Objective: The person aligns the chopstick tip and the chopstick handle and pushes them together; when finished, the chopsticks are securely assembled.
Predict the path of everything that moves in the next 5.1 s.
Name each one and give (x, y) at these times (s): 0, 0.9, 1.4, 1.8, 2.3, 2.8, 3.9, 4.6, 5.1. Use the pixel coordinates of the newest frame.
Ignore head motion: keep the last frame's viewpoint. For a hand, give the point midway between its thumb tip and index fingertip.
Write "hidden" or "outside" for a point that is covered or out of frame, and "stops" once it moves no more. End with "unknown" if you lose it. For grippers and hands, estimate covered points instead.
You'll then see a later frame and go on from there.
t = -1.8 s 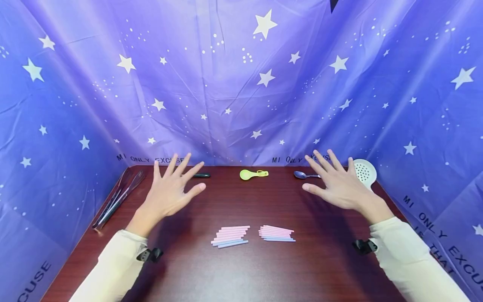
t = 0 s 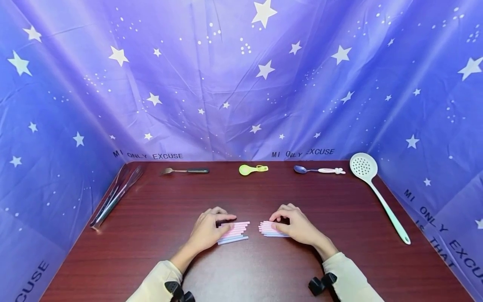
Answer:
pink chopstick handle: (236, 223) (235, 224) (233, 220) (235, 200) (237, 193) (238, 195) (239, 200) stops
pink chopstick tip: (275, 222) (276, 223) (279, 221) (280, 205) (274, 192) (271, 195) (270, 200) stops
left hand: (237, 224) (236, 226) (235, 223) (237, 202) (239, 194) (242, 197) (242, 203) (245, 205) (245, 206)
right hand: (275, 226) (275, 224) (277, 222) (276, 206) (271, 194) (266, 197) (265, 203) stops

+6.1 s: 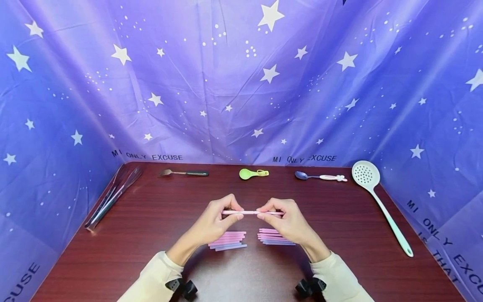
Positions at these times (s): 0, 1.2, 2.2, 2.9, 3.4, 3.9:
pink chopstick handle: (239, 212) (236, 210) (192, 189) (189, 191) stops
pink chopstick tip: (269, 213) (272, 209) (215, 181) (210, 183) stops
left hand: (245, 217) (233, 215) (185, 195) (184, 194) (183, 196) (181, 191)
right hand: (262, 217) (267, 214) (278, 222) (273, 230) stops

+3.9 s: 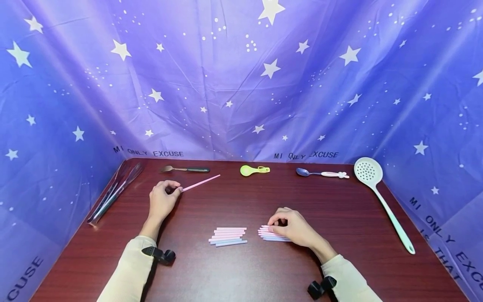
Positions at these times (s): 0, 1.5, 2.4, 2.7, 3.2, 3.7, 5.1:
pink chopstick handle: (232, 228) (232, 228) (231, 228) (229, 224) (229, 209) (235, 199) (240, 206)
pink chopstick tip: (274, 226) (275, 226) (276, 225) (276, 224) (279, 215) (277, 203) (273, 208)
left hand: (181, 187) (234, 232) (234, 230) (233, 226) (232, 210) (238, 201) (243, 208)
right hand: (272, 229) (272, 229) (273, 228) (275, 227) (276, 217) (273, 205) (268, 210)

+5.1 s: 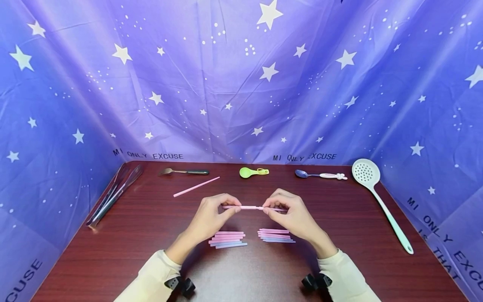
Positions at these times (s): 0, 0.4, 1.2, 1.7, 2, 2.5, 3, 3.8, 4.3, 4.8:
pink chopstick handle: (240, 207) (240, 207) (240, 210) (241, 208) (241, 208) (242, 208) (242, 208) (228, 210) (204, 204) (191, 194)
pink chopstick tip: (272, 209) (272, 209) (269, 213) (271, 210) (271, 208) (270, 209) (270, 209) (263, 210) (238, 200) (214, 186)
left hand: (243, 209) (244, 209) (247, 213) (246, 211) (246, 210) (247, 210) (247, 210) (225, 213) (200, 207) (180, 201)
right hand: (267, 211) (267, 212) (263, 216) (263, 212) (263, 211) (262, 212) (261, 212) (261, 212) (273, 207) (275, 224)

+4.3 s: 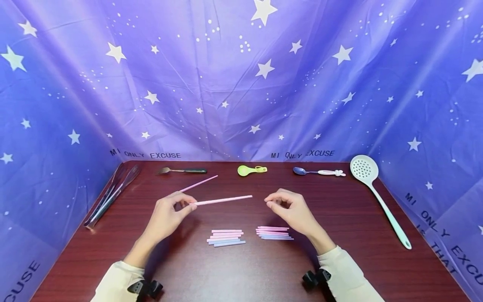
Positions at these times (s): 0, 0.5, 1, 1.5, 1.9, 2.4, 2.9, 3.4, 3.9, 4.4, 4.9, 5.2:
pink chopstick handle: (201, 203) (189, 193) stops
pink chopstick tip: (235, 198) (212, 185) stops
pink chopstick handle: (227, 231) (227, 231) (227, 231) (227, 231) (227, 231) (227, 231) (228, 230) (227, 229) (229, 209) (235, 204) stops
pink chopstick tip: (272, 227) (272, 227) (272, 227) (272, 227) (272, 227) (272, 227) (272, 227) (272, 226) (273, 211) (270, 204) stops
left hand: (198, 206) (178, 200) (178, 200) (180, 198) (185, 198) (230, 230) (231, 235) (229, 233) (232, 213) (238, 208) stops
right hand: (271, 204) (273, 222) (273, 227) (273, 230) (273, 230) (273, 230) (274, 230) (274, 229) (272, 214) (269, 207) stops

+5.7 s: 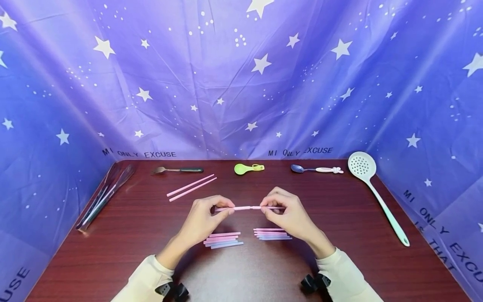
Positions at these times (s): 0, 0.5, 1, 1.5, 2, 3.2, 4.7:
pink chopstick handle: (233, 209) (231, 211) (232, 209) (232, 210) (232, 210) (236, 210) (203, 210)
pink chopstick tip: (267, 208) (265, 210) (266, 209) (265, 208) (264, 209) (264, 209) (239, 204)
left hand: (237, 211) (237, 213) (239, 212) (239, 212) (240, 211) (240, 212) (197, 215)

